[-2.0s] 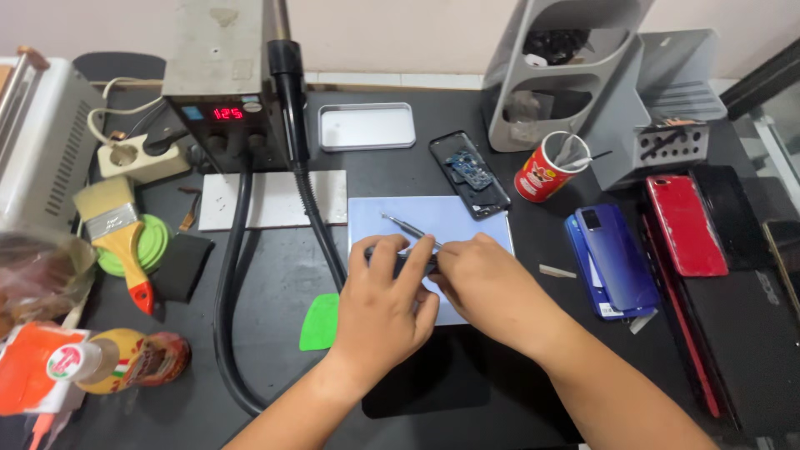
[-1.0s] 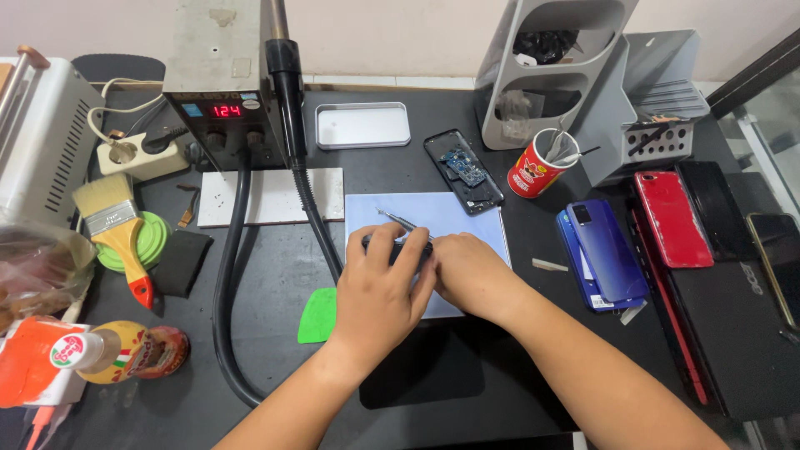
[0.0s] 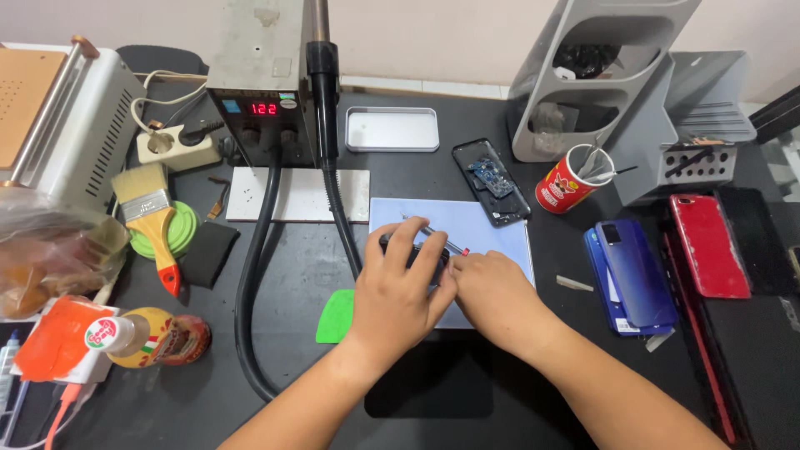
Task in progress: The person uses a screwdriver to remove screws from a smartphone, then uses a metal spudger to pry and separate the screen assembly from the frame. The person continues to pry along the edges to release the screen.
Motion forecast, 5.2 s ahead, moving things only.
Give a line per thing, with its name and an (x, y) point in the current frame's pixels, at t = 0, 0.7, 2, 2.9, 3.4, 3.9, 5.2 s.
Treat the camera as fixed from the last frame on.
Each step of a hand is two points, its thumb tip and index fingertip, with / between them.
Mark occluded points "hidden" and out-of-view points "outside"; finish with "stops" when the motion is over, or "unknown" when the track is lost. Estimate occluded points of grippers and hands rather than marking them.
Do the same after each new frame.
black smartphone frame: (412, 251) (325, 369) (405, 372) (233, 302) (217, 274) (226, 261) (340, 267)
thin black plastic sheet: hidden hidden hidden hidden hidden (347, 302) (434, 306)
left hand: (447, 268)/(441, 234) (364, 383)/(353, 350) (442, 383)/(435, 353) (272, 315)/(258, 286) (258, 285)/(243, 255) (242, 258)/(230, 227) (359, 262)/(338, 240)
right hand: (456, 287)/(456, 287) (379, 376)/(388, 377) (459, 404)/(453, 370) (311, 316)/(314, 317) (297, 302)/(308, 298) (310, 294)/(316, 294) (400, 304)/(414, 299)

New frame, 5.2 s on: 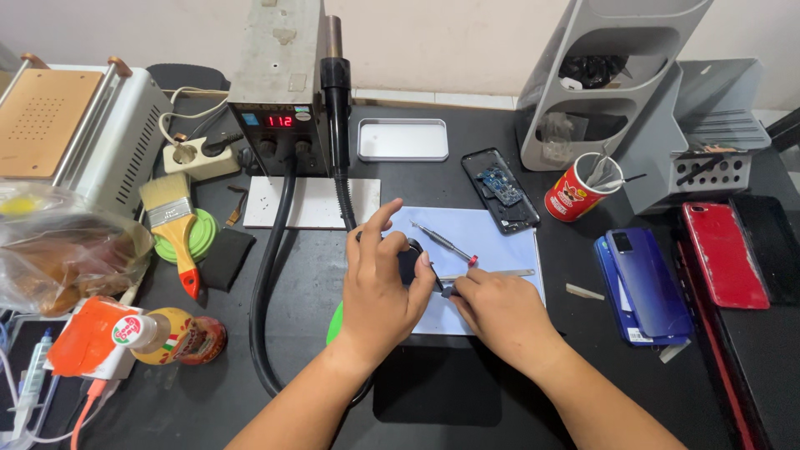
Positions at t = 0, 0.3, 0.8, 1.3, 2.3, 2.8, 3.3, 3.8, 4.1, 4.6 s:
black smartphone frame: (408, 262) (417, 265) (411, 262) (409, 265) (399, 269) (412, 289) (429, 296) (454, 306) (445, 326) (404, 288)
thin black plastic sheet: (488, 304) (505, 304) (533, 295) (491, 273) hidden hidden hidden hidden (535, 350) (495, 283)
left hand: (423, 259)/(407, 236) (432, 259)/(415, 234) (425, 256)/(408, 235) (425, 267)/(408, 249) (424, 276)/(406, 255) (434, 292)/(418, 275) (456, 302)/(440, 291) (482, 309)/(458, 302) (476, 326)/(448, 314) (421, 299)/(405, 273)
right hand: (454, 302)/(467, 298) (474, 306)/(481, 296) (505, 295)/(508, 283) (464, 279)/(465, 260) (429, 295)/(434, 276) (438, 319)/(443, 312) (465, 325)/(470, 322) (477, 334)/(483, 323) (486, 342)/(484, 302) (468, 265)/(489, 210)

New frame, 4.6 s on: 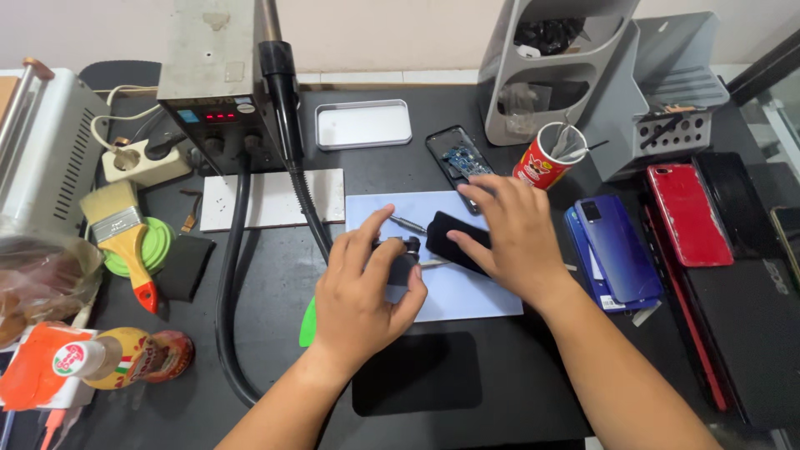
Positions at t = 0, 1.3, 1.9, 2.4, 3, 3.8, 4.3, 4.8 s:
black smartphone frame: (400, 260) (372, 235) (376, 237) (378, 247) (379, 247) (389, 231) (406, 223) (419, 225)
screen panel with orange flex cable: hidden (380, 236) (387, 236) (389, 246) (386, 247) (398, 232) (414, 225) (424, 225)
thin black plastic sheet: (475, 247) (457, 205) stops
left hand: (415, 268)/(400, 246) (397, 264)/(391, 207) (406, 279)/(386, 203) (406, 293)/(391, 216) (402, 288)/(392, 216) (416, 265)/(399, 202) (429, 258)/(416, 197) (441, 259)/(428, 196)
right hand: (451, 237)/(465, 188) (402, 244)/(402, 215) (378, 279)/(391, 244) (382, 291)/(399, 254) (386, 290)/(390, 254) (399, 269)/(406, 247) (413, 258)/(426, 240) (423, 263)/(435, 244)

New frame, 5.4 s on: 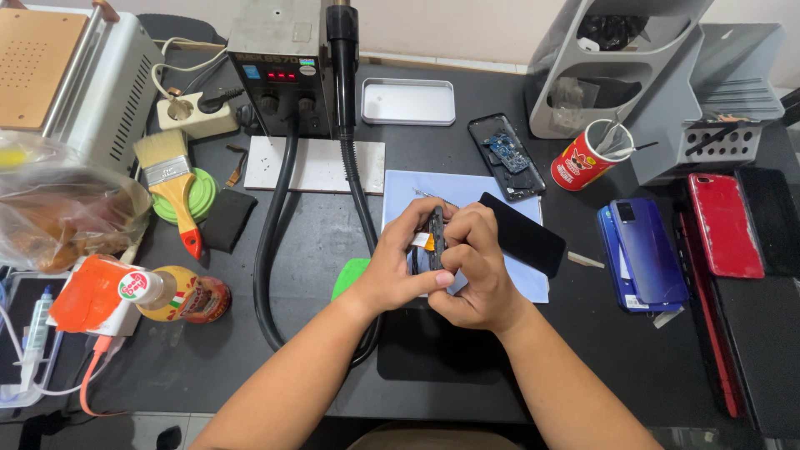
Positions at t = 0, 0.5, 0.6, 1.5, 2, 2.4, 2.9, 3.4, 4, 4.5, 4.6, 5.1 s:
black smartphone frame: (434, 240) (434, 238) (429, 232) (409, 218) (381, 206) (380, 208) (380, 205) (396, 209) stops
screen panel with orange flex cable: (439, 241) (440, 240) (450, 252) (489, 229) (504, 217) (515, 209) (509, 187) (501, 157) (490, 159) (471, 164) (463, 170) (450, 180)
left hand: (453, 279)/(449, 211) (451, 274)/(448, 207) (446, 268)/(447, 204) (365, 198)/(397, 148) (306, 191)/(350, 146) (305, 193)/(347, 143) (315, 185)/(356, 140) (336, 171)/(391, 138) (337, 168)/(393, 146) stops
right hand: (432, 282)/(448, 266) (432, 279)/(459, 271) (430, 274)/(467, 269) (507, 223)/(542, 183) (547, 205)/(564, 180) (565, 202)/(579, 171) (536, 188)/(564, 167) (527, 162)/(561, 153) (509, 166)/(529, 147) (501, 173)/(505, 154) (495, 176)/(497, 156) (481, 190)/(487, 164)

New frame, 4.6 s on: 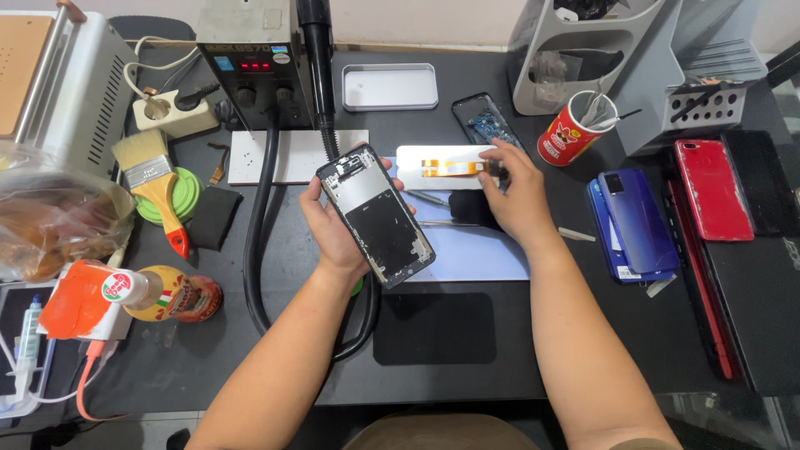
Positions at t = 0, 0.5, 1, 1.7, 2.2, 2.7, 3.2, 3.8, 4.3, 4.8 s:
black smartphone frame: (376, 215) (374, 216) (371, 217) (359, 210) (359, 208) (357, 209) (357, 212) (355, 216) (354, 223) (349, 227)
screen panel with orange flex cable: (448, 167) (434, 179) (427, 184) (399, 192) stops
thin black plastic sheet: (478, 209) (478, 209) (478, 209) (478, 209) (478, 209) (478, 209) (477, 215) (449, 186) (414, 157) (414, 157)
screwdriver with red cap: (429, 199) (429, 199) (429, 199) (429, 199) (429, 199) (429, 199) (429, 199) (429, 199) (420, 233) (398, 216)
flat metal spudger: (452, 222) hidden hidden hidden (451, 257) (491, 263) (539, 233) (509, 183) (471, 239) (485, 212)
left hand: (313, 175)/(370, 149) (311, 176)/(368, 150) (307, 176)/(366, 151) (291, 187)/(327, 143) (291, 185)/(327, 142) (288, 186)/(324, 142) (290, 188)/(326, 144) (287, 190)/(323, 148) (285, 194)/(321, 151) (280, 199)/(318, 156)
right hand: (481, 172)/(482, 152) (467, 188)/(471, 161) (456, 197)/(468, 165) (419, 281)/(417, 242) (463, 257)/(454, 247) (481, 252)/(482, 248) (503, 242)/(485, 220) (469, 171)/(465, 158) (426, 243)/(435, 230) (477, 218)/(478, 205)

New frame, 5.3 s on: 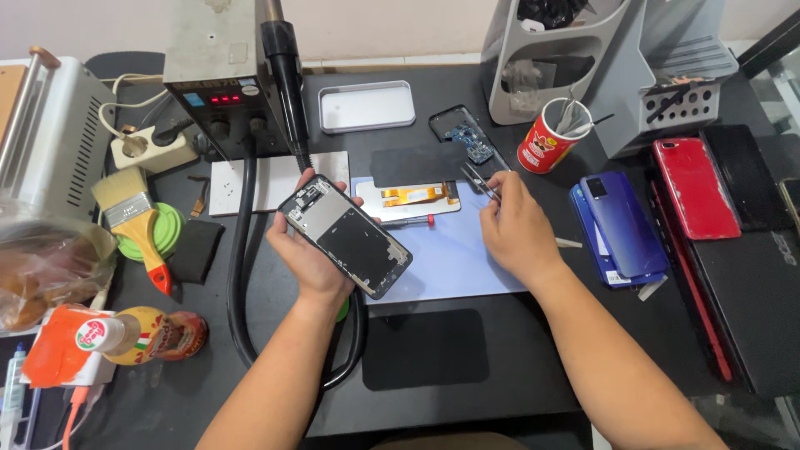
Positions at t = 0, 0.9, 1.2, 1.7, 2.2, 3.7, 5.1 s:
black smartphone frame: (346, 236) (339, 233) (338, 231) (332, 230) (328, 234) (402, 228) (413, 251)
flat metal spudger: (488, 190) (470, 196) (467, 194) (472, 197) (462, 200) stops
thin black-handled tool: (595, 122) (595, 122) (595, 122) (595, 122) (576, 102) (442, 221) (440, 208)
left hand: (279, 212)/(315, 168) (271, 209)/(309, 165) (271, 207)/(308, 163) (263, 204)/(302, 161) (258, 205)/(299, 163) (358, 230)/(352, 173) (414, 276)/(444, 252)
right hand: (490, 200)/(495, 182) (467, 200)/(471, 192) (462, 199)/(468, 195) (472, 211)/(485, 183) (568, 105)/(597, 100) (443, 278)/(445, 202) (478, 211)/(466, 209)

